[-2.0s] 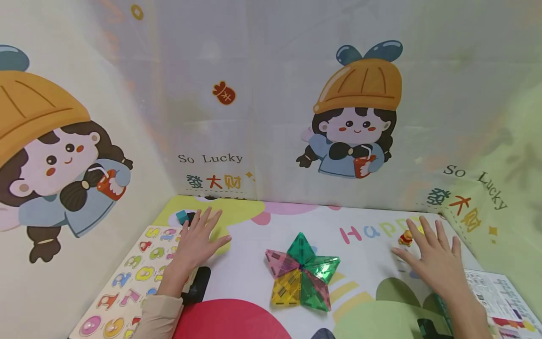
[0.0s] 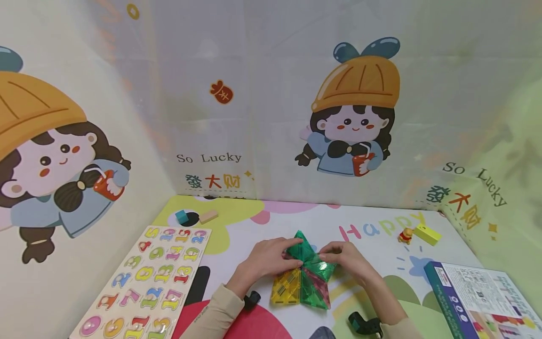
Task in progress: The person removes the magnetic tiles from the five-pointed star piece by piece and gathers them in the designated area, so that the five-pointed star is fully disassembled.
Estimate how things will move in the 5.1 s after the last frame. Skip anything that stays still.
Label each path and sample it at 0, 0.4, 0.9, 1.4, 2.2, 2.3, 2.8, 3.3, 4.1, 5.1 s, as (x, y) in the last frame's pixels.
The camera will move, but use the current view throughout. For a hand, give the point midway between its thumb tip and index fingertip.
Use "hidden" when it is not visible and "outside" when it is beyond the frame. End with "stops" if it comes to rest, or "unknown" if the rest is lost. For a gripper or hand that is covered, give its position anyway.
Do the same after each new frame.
green triangular magnetic tile: (321, 260) (316, 255) (320, 252) (345, 221) stops
green triangular magnetic tile: (324, 271) (324, 271) (324, 271) (324, 271) (326, 268) (326, 268) (326, 268) (328, 261) (350, 235) (351, 235)
left hand: (303, 254) (302, 254) (311, 269) (311, 269) (311, 270) (311, 270) (311, 270) (310, 270) (311, 271) (306, 267)
right hand: (320, 258) (323, 256) (328, 251) (356, 222) (331, 271) (331, 273) (331, 273) (335, 263) (357, 233) (321, 260)

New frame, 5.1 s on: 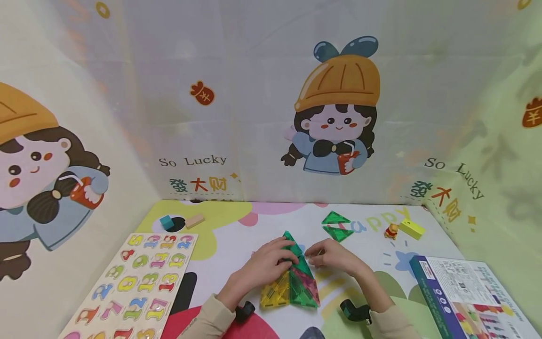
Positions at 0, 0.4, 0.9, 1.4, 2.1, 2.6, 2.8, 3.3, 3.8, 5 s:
small green triangular magnetic tile: (302, 266) (302, 266) (302, 267) (302, 266) (316, 261) (338, 255) stops
left hand: (294, 267) (294, 268) (295, 266) (300, 263) (299, 261) (295, 253) (294, 252) (291, 250) stops
right hand: (309, 260) (306, 269) (306, 270) (305, 270) (317, 263) (343, 254) (345, 254) (309, 250) (294, 251) (298, 246)

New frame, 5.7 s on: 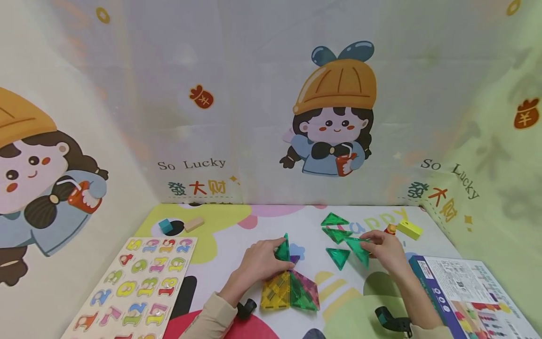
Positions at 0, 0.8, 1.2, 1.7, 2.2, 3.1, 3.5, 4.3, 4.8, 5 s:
long green triangular magnetic tile: (358, 250) (380, 265) stops
long green triangular magnetic tile: (283, 250) (283, 250) (283, 250) (281, 250) (281, 250) (284, 250) (294, 247) (368, 276) (370, 282) (372, 283)
right hand: (361, 244) (376, 252) (314, 249) (288, 259) (288, 260) (292, 255) (300, 253) (374, 274) (372, 274) (352, 269)

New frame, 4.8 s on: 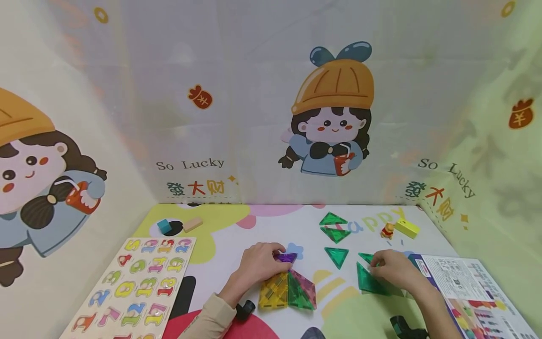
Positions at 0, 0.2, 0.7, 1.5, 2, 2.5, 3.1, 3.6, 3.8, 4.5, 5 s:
purple triangular magnetic tile: (287, 258) (287, 258) (287, 259) (286, 258) (284, 258) (297, 255) (329, 280) (334, 284) (340, 282) stops
left hand: (288, 261) (289, 261) (289, 263) (288, 264) (286, 263) (285, 264) (284, 266) (275, 264) (273, 262) (266, 258) (266, 257)
right hand: (371, 273) (350, 268) (295, 255) (290, 252) (291, 252) (306, 250) (337, 273) (345, 275) (337, 270) (285, 262) (277, 260)

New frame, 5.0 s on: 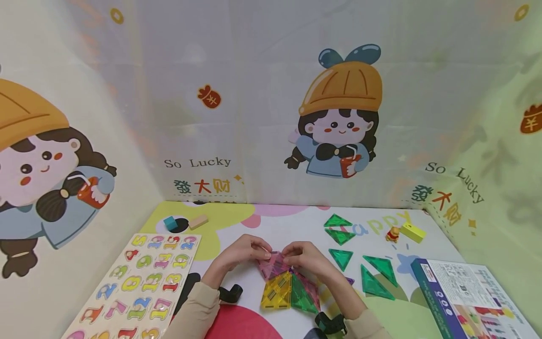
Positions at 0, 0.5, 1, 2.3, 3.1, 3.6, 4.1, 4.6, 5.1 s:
pink triangular magnetic tile: (275, 259) (275, 256) (276, 255) (302, 222) stops
pink triangular magnetic tile: (269, 270) (269, 270) (269, 270) (269, 271) (270, 271) (272, 270) (271, 267) (283, 251) (303, 238)
left hand: (270, 257) (270, 256) (266, 259) (265, 268) (268, 264) (270, 270) (267, 278) stops
right hand: (282, 260) (281, 258) (283, 257) (313, 222) (280, 275) (281, 273) (282, 271) (294, 248) (314, 233)

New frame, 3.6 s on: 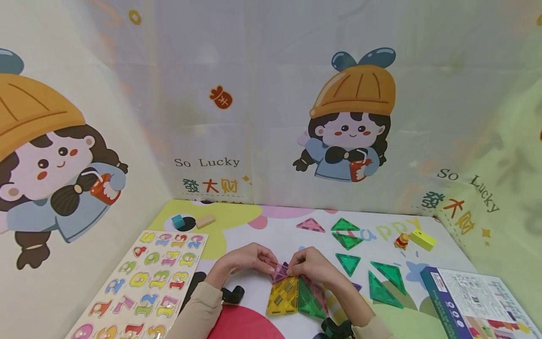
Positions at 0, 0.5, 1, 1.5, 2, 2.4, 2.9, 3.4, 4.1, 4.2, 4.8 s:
pink triangular magnetic tile: (279, 272) (278, 269) (290, 253) (311, 241) stops
purple triangular magnetic tile: hidden hidden (285, 272) (285, 272) (285, 272) (285, 272) (283, 274) (280, 277) (283, 267) (286, 268) (312, 260)
right hand: (288, 276) (289, 274) (301, 251) (321, 236) (322, 236) (315, 245) (293, 277) (299, 281) (290, 265) (292, 264) (320, 257)

